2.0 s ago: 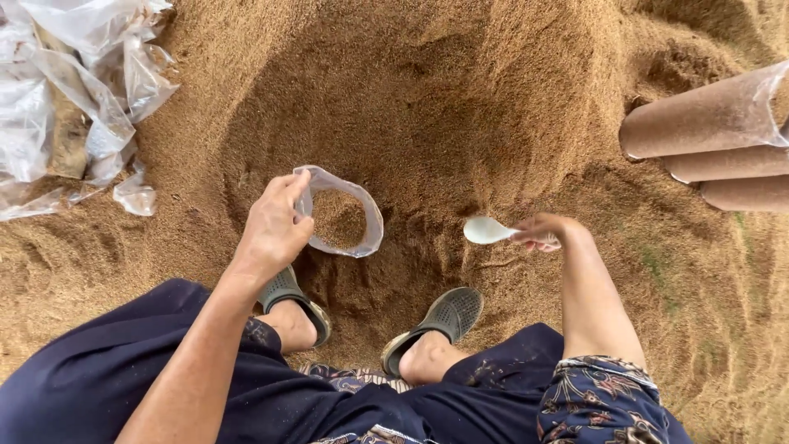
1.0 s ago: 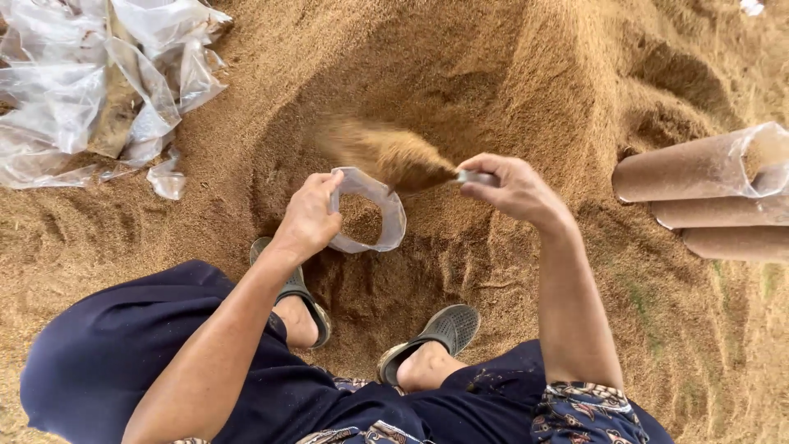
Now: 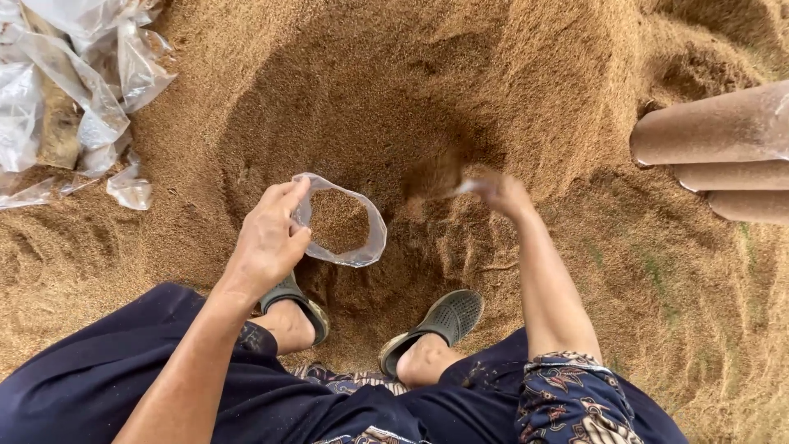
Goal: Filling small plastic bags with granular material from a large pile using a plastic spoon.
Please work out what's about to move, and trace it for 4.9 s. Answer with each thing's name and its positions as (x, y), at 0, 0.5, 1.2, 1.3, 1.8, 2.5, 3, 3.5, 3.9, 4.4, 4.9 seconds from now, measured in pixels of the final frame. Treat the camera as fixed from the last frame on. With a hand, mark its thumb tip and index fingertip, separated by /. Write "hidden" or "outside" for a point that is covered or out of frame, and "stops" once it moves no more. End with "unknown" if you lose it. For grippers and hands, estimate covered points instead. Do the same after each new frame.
white plastic spoon: (454, 190) (464, 126) (373, 190) (405, 144) (355, 251) (447, 148) (385, 212) (394, 149) (402, 181) (427, 230) (409, 233)
clear plastic bag of granules: (341, 221) (341, 224) (340, 223) (338, 223) (284, 197) (357, 216) (373, 230) (372, 215) (369, 244) (396, 279) (393, 269)
left hand: (304, 235)/(306, 182) (303, 237)/(305, 182) (291, 241)/(310, 198) (284, 243)/(302, 201) (233, 229)/(235, 168) (314, 240)/(314, 185) (329, 240)/(328, 185) (334, 239)/(334, 185) (326, 271)/(328, 208) (355, 300)/(369, 252) (366, 274)/(351, 263)
right hand: (476, 198)/(476, 191) (487, 146)/(487, 131) (425, 183)/(416, 191) (450, 161)/(436, 158) (381, 254)/(377, 250) (467, 168)/(462, 156) (417, 220)/(411, 210) (398, 205)/(415, 187) (422, 227)/(429, 213) (440, 259)/(442, 254) (423, 274)/(437, 271)

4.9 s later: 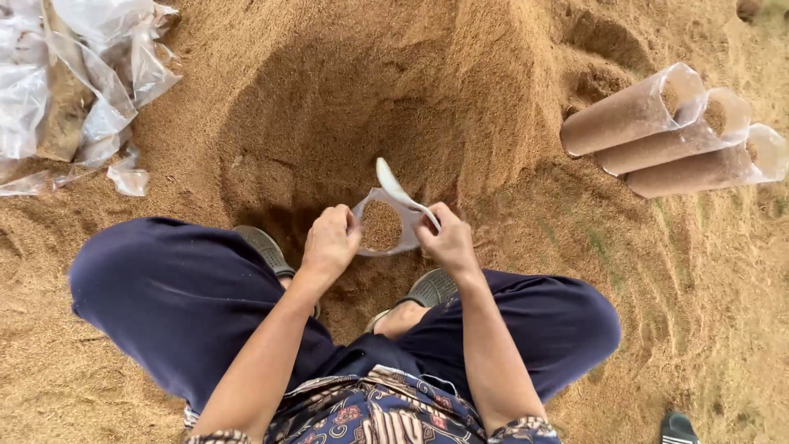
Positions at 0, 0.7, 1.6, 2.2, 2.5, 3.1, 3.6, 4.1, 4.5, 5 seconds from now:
white plastic spoon: (398, 191) (410, 183) (405, 197) (408, 173) (466, 140) (426, 176) (403, 186) (412, 189) (413, 184) (402, 245)
clear plastic bag of granules: (386, 224) (397, 228) (398, 245) (404, 234) (403, 228) (409, 236) (398, 232) (406, 235) stops
left hand: (362, 230)/(348, 223) (365, 235)/(358, 246) (363, 230)/(362, 226) (370, 237)/(365, 241) (365, 219)/(354, 226) (370, 241)/(365, 244) (367, 245)/(361, 251) (391, 227)/(372, 227) (377, 228)/(374, 228) (386, 217)/(385, 212)
right hand: (412, 225)/(423, 224) (430, 224)/(433, 222) (433, 230)/(434, 223) (433, 213)/(435, 206) (465, 187)/(469, 191) (442, 219)/(450, 217) (429, 222)/(434, 215) (423, 224)/(440, 225) (438, 220)/(442, 218) (433, 251)/(428, 251)

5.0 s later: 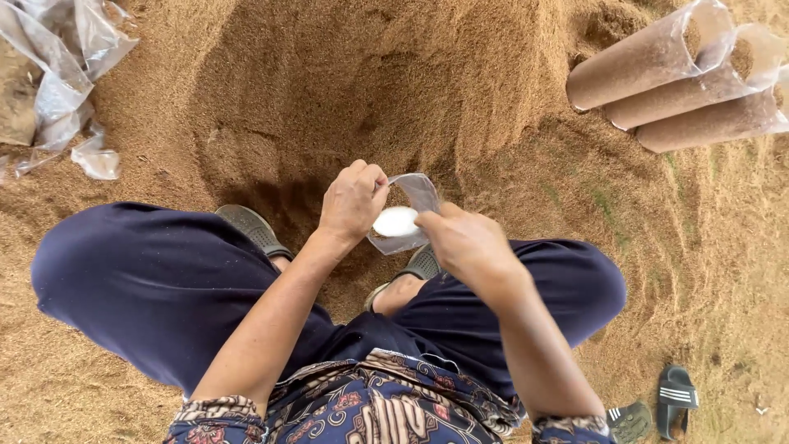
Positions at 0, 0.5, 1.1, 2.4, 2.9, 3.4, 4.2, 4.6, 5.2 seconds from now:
white plastic spoon: (401, 222) (394, 188) (381, 194) (453, 178) (429, 163) (425, 141) (427, 156) (407, 198) (460, 175)
clear plastic bag of granules: (402, 211) (397, 209) (397, 212) (394, 229) (392, 215) (390, 198) (394, 186) stops
left hand: (382, 191)/(381, 186) (387, 183)/(384, 193) (373, 193)/(358, 188) (352, 224)/(380, 237) (355, 218)/(381, 220) (355, 197)/(379, 207) (342, 190)/(345, 201) (348, 226)/(348, 239) (352, 230)/(360, 236)
right hand: (433, 227)/(428, 227) (398, 201)/(397, 196) (401, 200)/(398, 200) (478, 180)/(471, 181) (444, 164)/(438, 161) (448, 151)/(440, 143) (464, 162)/(451, 155) (444, 172)/(442, 185) (485, 171)/(482, 175)

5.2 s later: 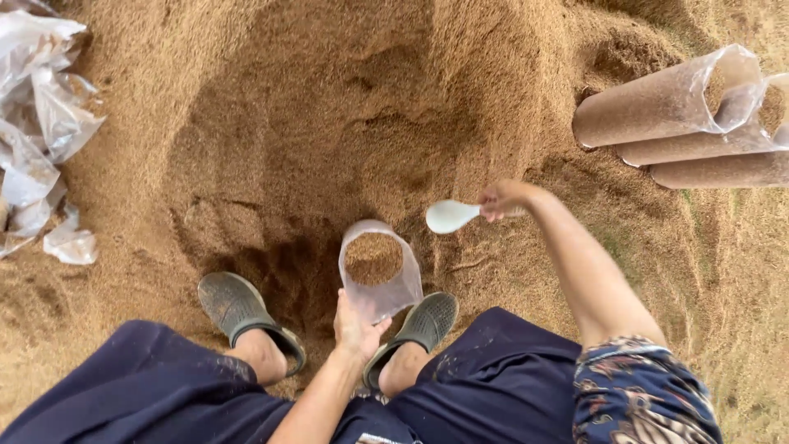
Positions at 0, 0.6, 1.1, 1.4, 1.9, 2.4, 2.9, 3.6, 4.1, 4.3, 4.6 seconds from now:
white plastic spoon: (456, 215) (451, 129) (442, 177) (418, 252) (411, 229) (476, 257) (460, 145) (426, 232) (386, 222) (195, 224) (246, 283)
left hand: (340, 289)/(351, 288) (347, 284)/(369, 284) (335, 269)/(341, 269) (329, 268)/(337, 270) (329, 274)/(332, 269) (327, 285)/(328, 273) (341, 273)/(344, 253) (319, 261)/(324, 259) (316, 271)/(302, 261) (159, 322)/(66, 301) (97, 364)/(16, 343)
right hand: (484, 212)/(481, 213) (474, 141)/(466, 135) (476, 184)/(465, 180) (453, 246)/(444, 236) (462, 214)/(461, 229) (495, 246)/(496, 248) (484, 157)/(478, 152) (462, 230)/(454, 225) (433, 211)/(428, 222) (270, 255)/(254, 242) (270, 299)/(266, 296)

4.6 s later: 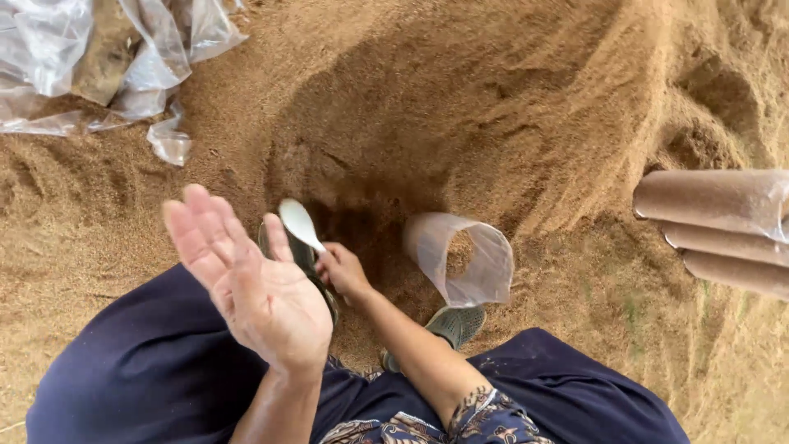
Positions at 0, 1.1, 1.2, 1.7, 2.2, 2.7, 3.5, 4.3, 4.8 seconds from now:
white plastic spoon: (303, 228) (473, 84) (492, 99) (502, 271) (519, 211) (494, 209) (575, 161) (535, 180) (473, 211)
left hand: (252, 251)/(180, 206) (391, 233)/(359, 195) (399, 236)/(371, 200) (403, 258)/(381, 229) (389, 261)/(371, 244) (396, 260)/(384, 248) (425, 237)/(414, 221) (399, 249)/(390, 234) (393, 254)/(382, 243)
right hand: (322, 251)/(316, 247) (478, 122)/(477, 110) (499, 140)/(497, 126) (543, 281)/(528, 278) (563, 220)/(547, 227) (520, 209)/(513, 213) (604, 187)/(592, 179) (570, 203)/(556, 206) (493, 215)/(487, 214)

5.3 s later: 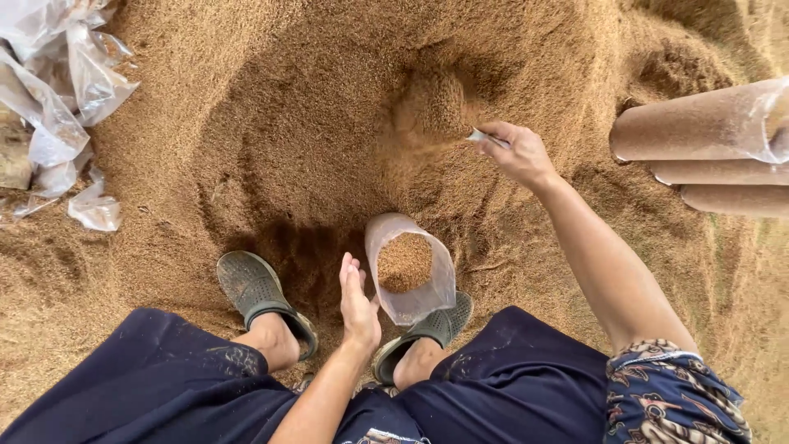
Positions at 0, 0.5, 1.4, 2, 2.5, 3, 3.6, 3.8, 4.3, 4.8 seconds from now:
white plastic spoon: (461, 130) (462, 212) (502, 217) (521, 118) (472, 206) (429, 234) (466, 167) (477, 132) (469, 161) (416, 242)
left hand: (350, 268)/(345, 255) (348, 253)/(346, 232) (337, 257)/(332, 244) (340, 260)/(335, 244) (339, 256)/(336, 233) (347, 260)/(343, 232) (345, 260)/(345, 240) (347, 259)/(345, 239) (323, 239)/(319, 210) (342, 239)/(333, 208)
right hand: (481, 147)/(476, 133) (495, 221)/(483, 219) (523, 220)/(520, 218) (546, 139)/(536, 132) (507, 216)/(495, 208) (481, 218)/(473, 233) (484, 173)/(483, 176) (493, 145)/(488, 137) (501, 181)/(492, 170) (464, 243)/(458, 259)

